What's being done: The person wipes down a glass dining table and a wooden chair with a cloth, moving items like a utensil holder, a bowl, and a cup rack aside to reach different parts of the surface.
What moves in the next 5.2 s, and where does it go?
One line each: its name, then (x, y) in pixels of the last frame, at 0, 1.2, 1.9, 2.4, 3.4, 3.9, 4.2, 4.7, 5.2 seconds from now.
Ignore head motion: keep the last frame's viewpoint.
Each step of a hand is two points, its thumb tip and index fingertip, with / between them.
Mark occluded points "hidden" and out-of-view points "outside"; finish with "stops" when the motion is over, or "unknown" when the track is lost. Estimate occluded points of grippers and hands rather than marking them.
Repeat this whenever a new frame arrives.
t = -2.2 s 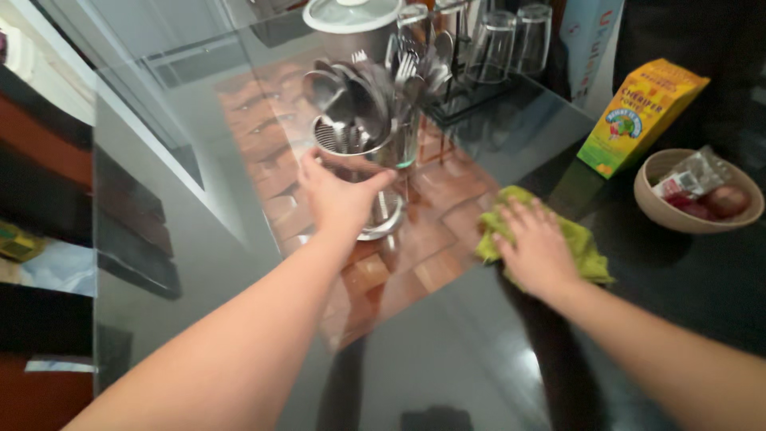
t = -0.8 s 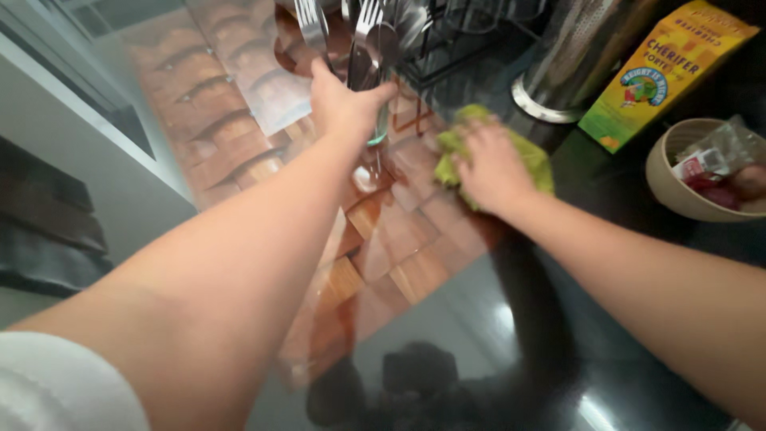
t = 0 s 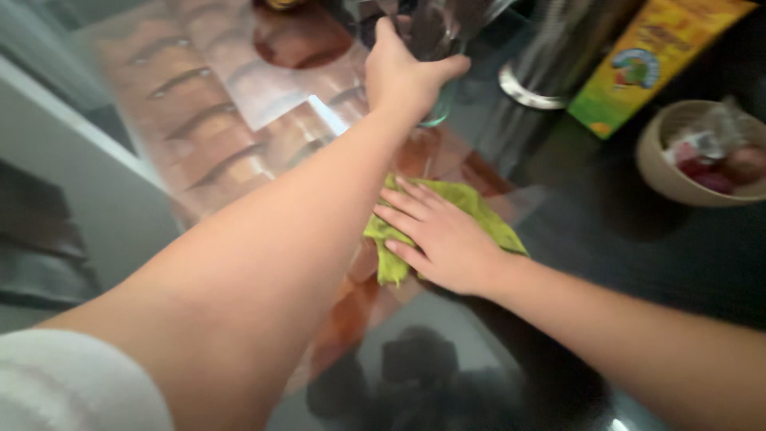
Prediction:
green cleaning cloth: (443, 227) hidden hidden outside hidden outside outside hidden hidden
glass jar with forks: (431, 81) (489, 99) stops
left hand: (462, 60)/(405, 25) (425, 143)/(376, 102) (252, 347)/(263, 311) (195, 421)/(208, 381) (236, 338)/(225, 298) (221, 263)/(212, 237) (209, 280)/(206, 265) (185, 401)/(193, 379) outside/(129, 420)
right hand: (387, 247)/(375, 206) (235, 424)/(203, 366) outside/(215, 398) (316, 366)/(324, 322) (227, 381)/(197, 343) (213, 276)/(193, 250) (211, 307)/(182, 277) outside/(167, 412) outside

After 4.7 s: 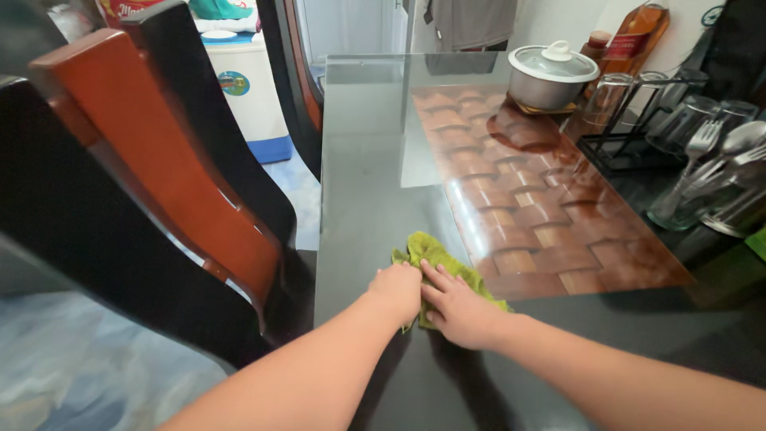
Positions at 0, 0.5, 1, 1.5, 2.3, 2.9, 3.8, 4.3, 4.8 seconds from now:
green cleaning cloth: (443, 273) (426, 322) (543, 240) (477, 196) (522, 160) (561, 161) (561, 161) (522, 202) (545, 199)
black cup rack with glasses: (649, 122) (649, 122) (649, 122) (649, 122) (649, 122) (598, 137) (503, 130) (433, 152) (428, 158)
left hand: (411, 288)/(412, 281) (405, 314)/(401, 271) (439, 294)/(439, 257) (467, 247)/(457, 227) (466, 249)/(456, 215) (473, 236)/(463, 207) (447, 208)/(435, 188) (429, 235)/(410, 206) (426, 246)/(406, 212)
right hand: (431, 316)/(413, 282) (417, 350)/(404, 304) (523, 268)/(527, 246) (436, 262)/(434, 242) (485, 199)/(488, 181) (571, 157)/(577, 157) (455, 210)/(451, 196) (477, 233)/(469, 210) (517, 231)/(519, 204)

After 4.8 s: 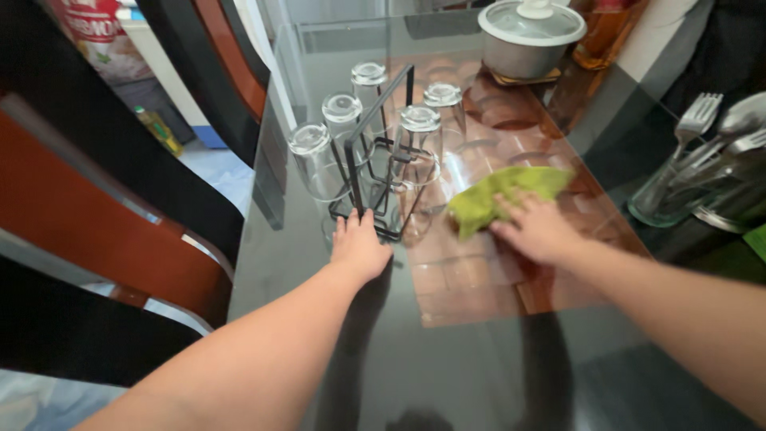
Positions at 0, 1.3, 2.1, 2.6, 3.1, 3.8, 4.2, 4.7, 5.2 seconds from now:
green cleaning cloth: (509, 198) (551, 183) (580, 143) (570, 147) (589, 120) (570, 158) (583, 211) (501, 321) (392, 418)
left hand: (387, 248)/(365, 208) (491, 246)/(475, 198) (496, 247)/(474, 198) (497, 253)/(475, 202) (501, 253)/(476, 203) (490, 243)/(472, 198) (447, 284)/(446, 245) (401, 301)/(394, 265) (370, 230)/(352, 210)
right hand: (491, 227)/(495, 193) (507, 187)/(537, 163) (547, 149)/(580, 140) (538, 159)/(563, 141) (560, 101)/(584, 103) (531, 166)/(539, 167) (534, 222)/(529, 196) (476, 319)/(467, 295) (406, 395)/(388, 357)

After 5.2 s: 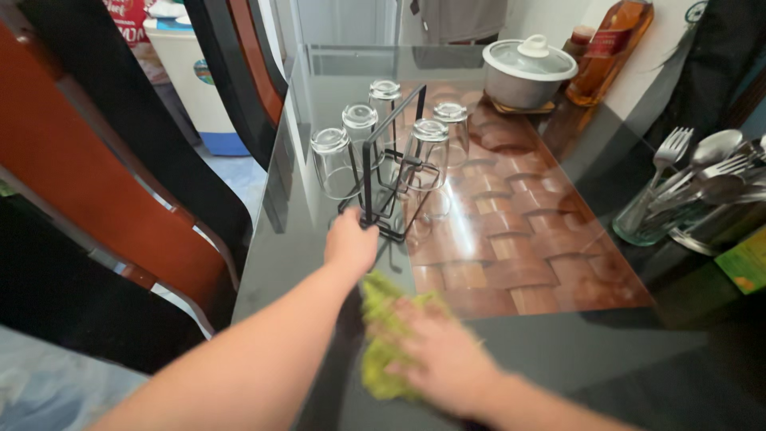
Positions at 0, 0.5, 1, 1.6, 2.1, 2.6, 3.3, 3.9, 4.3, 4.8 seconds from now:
green cleaning cloth: (401, 335) (477, 295) (475, 279) (452, 291) (521, 282) (402, 300) (333, 263) (327, 241) (364, 298) (372, 310)
black cup rack with glasses: (389, 158) (405, 156) (424, 160) stops
left hand: (372, 227)/(357, 209) (408, 224)/(407, 199) (388, 293)/(384, 265) (356, 291)/(369, 256) (385, 291)/(387, 267) (402, 291)/(397, 265) (356, 274)/(352, 241) (353, 251)/(349, 221) (399, 315)/(390, 276) (407, 331)/(398, 288)
right hand: (400, 369)/(386, 334) (454, 316)/(451, 291) (453, 294)/(453, 273) (431, 304)/(433, 287) (497, 279)/(513, 252) (397, 328)/(386, 295) (372, 278)/(359, 247) (368, 256)/(355, 227) (412, 318)/(396, 284) (435, 232)/(445, 213)

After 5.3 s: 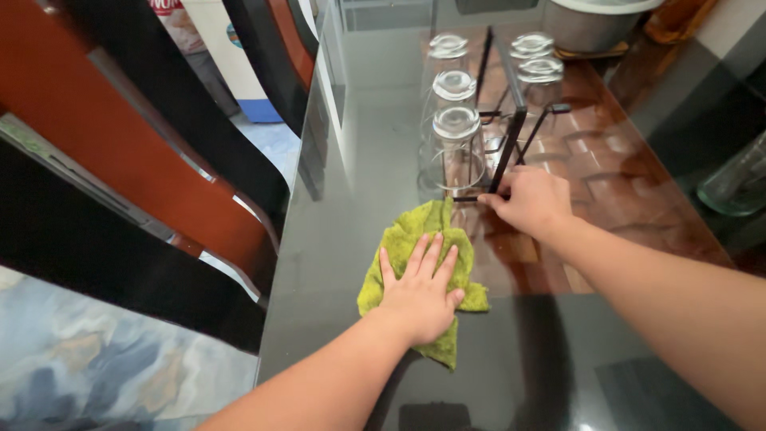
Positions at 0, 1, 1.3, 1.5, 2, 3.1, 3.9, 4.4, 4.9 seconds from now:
green cleaning cloth: (421, 278) (431, 256) (438, 266) (440, 251) (435, 236) (362, 307) (372, 247) (388, 263) (470, 263)
black cup rack with glasses: (491, 114) (604, 119) (624, 116) stops
left hand: (458, 292)/(451, 248) (471, 261)/(461, 223) (470, 287)/(476, 252) (478, 259)/(483, 226) (420, 265)/(420, 221) (324, 364)/(333, 323) (344, 282)/(346, 263) (345, 287)/(361, 250) (358, 271)/(375, 250)
right hand: (480, 203)/(504, 200) (542, 201)/(561, 203) (571, 202)/(589, 205) (571, 213)/(580, 196) (425, 271)/(424, 220) (323, 374)/(334, 314) (337, 296)/(353, 248) (360, 286)/(366, 247) (450, 271)/(462, 234)

